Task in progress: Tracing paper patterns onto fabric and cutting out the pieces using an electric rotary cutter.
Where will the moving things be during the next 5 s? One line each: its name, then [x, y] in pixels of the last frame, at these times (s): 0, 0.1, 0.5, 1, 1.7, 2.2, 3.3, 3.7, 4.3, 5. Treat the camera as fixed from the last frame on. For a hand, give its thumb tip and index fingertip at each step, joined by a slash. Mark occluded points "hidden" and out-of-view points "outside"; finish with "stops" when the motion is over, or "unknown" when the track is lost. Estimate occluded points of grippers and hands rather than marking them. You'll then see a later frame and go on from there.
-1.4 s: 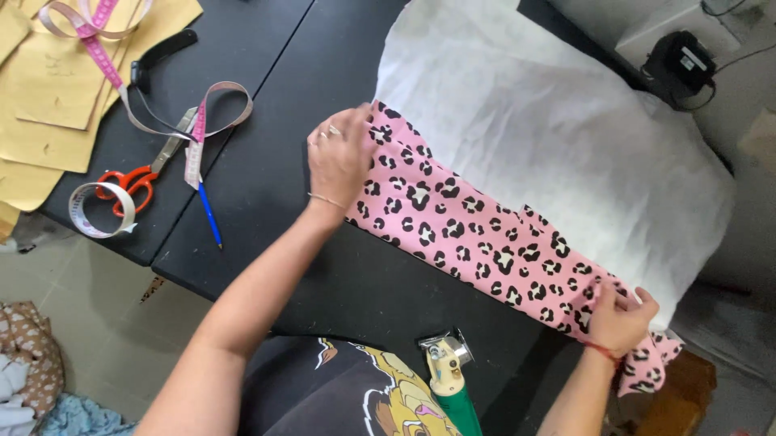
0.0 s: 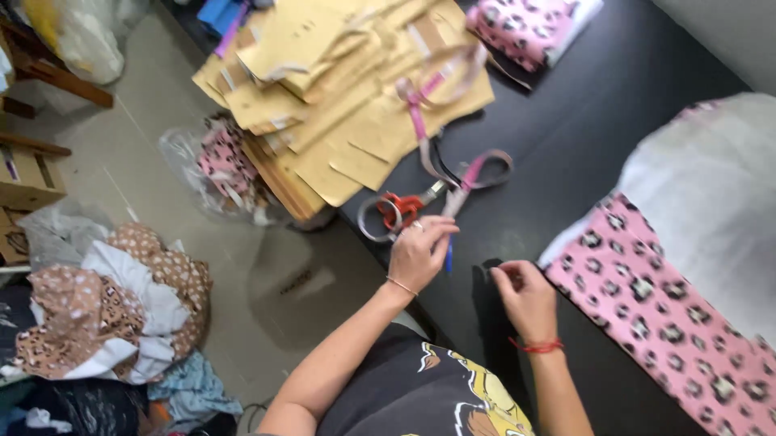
blue pen with white cap: [450, 246] [450, 246] [472, 247] [517, 235] [539, 222] [532, 225] [531, 224] [529, 220] stops
bunch of tan paper patterns: [303, 42] [303, 42] [303, 42] outside outside outside outside outside outside [319, 1]
left hand: [448, 236]/[459, 232] [410, 195]/[420, 191] [362, 138]/[359, 113] [320, 68]/[326, 58] [329, 69]/[319, 46] [315, 67]/[322, 54] [307, 35]/[323, 22] [321, 30]/[303, 23] [317, 31]/[296, 21] [352, 88]/[329, 60]
right hand: [491, 272]/[498, 268] [454, 244]/[475, 245] [469, 254]/[468, 260] [504, 235]/[505, 234] [525, 221]/[526, 220] [519, 227]/[522, 223] [518, 223]/[518, 222] [515, 221]/[515, 219] stops

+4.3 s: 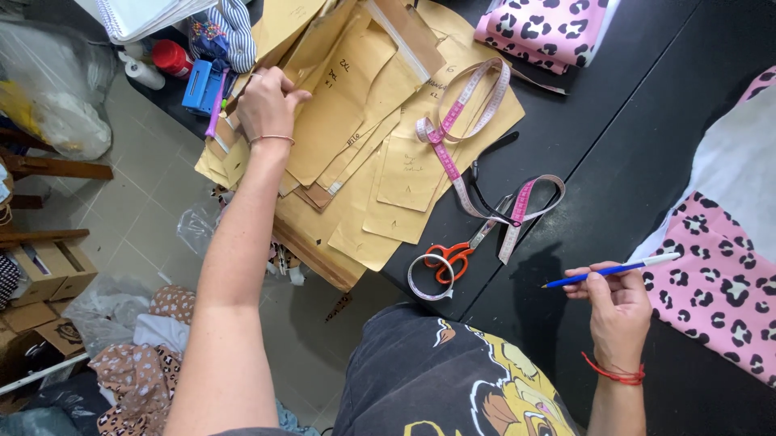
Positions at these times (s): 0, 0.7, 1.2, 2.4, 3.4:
blue pen with white cap: [612, 270] [608, 269] [610, 272] outside outside
bunch of tan paper patterns: [286, 30] [307, 62] [314, 55] hidden hidden
tan paper bodice pattern with black writing: [342, 103] [342, 103] [342, 103] outside outside
left hand: [312, 93]/[288, 91] [363, 141]/[330, 117] [332, 108]/[335, 120] [673, 246]/[706, 260] [711, 256]/[704, 246]
right hand: [593, 271]/[593, 268] [589, 271]/[591, 270] [593, 273]/[590, 271] outside outside

